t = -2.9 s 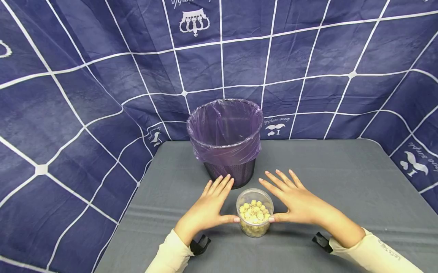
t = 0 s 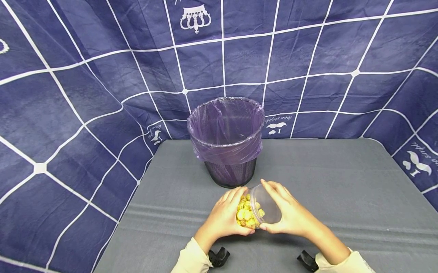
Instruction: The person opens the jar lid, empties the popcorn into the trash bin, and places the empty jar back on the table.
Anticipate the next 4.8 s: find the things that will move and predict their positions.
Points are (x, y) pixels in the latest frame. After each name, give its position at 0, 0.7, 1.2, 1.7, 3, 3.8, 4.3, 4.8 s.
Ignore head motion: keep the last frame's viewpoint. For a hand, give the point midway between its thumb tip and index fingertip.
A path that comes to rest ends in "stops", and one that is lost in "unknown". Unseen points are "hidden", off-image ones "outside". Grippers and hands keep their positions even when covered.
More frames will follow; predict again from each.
right hand: (259, 206) (259, 209) (261, 214) (261, 199) (261, 200) (258, 212) (263, 198) (259, 205)

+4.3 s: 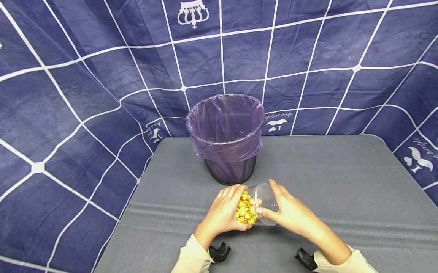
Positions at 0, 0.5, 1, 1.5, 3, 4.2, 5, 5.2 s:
clear plastic jar lid: (268, 204) (268, 204) (277, 198) (304, 187) (311, 197) stops
left hand: (247, 211) (246, 211) (245, 210) (246, 210) (245, 210) (244, 210) (242, 210) (239, 207)
right hand: (263, 196) (259, 203) (270, 200) (299, 185) (304, 173) (275, 119) (259, 118) (258, 118)

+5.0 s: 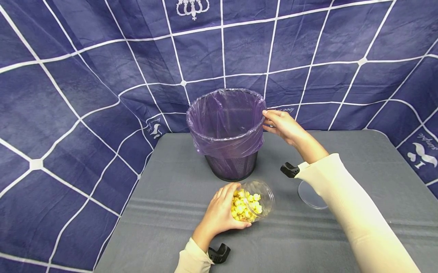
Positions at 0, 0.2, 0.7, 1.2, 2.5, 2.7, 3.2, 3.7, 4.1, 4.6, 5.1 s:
clear plastic jar: (250, 202) (247, 199) (238, 183) (227, 151) (210, 87) (210, 84) (208, 86) (206, 90) (205, 86) (205, 82) (209, 81)
yellow popcorn: (246, 206) (243, 203) (234, 188) (225, 158) (208, 98) (207, 94) (208, 96) (208, 99) (213, 102) (234, 163) (234, 163)
left hand: (243, 207) (240, 204) (228, 191) (216, 160) (203, 89) (203, 85) (202, 87) (200, 90) (203, 78) (214, 81) (206, 74)

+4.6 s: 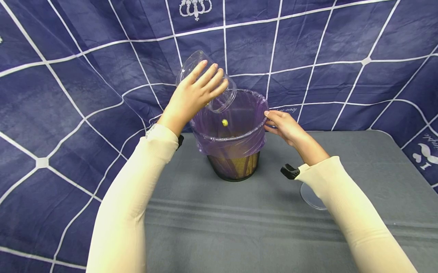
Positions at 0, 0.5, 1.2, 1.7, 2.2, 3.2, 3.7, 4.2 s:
clear plastic jar: (207, 82) (210, 81) (221, 76) (230, 88) (248, 130) (257, 183) (258, 192) (260, 197)
left hand: (215, 81) (208, 74) (211, 82) (221, 94) (239, 138) (250, 186) (253, 196) (254, 201)

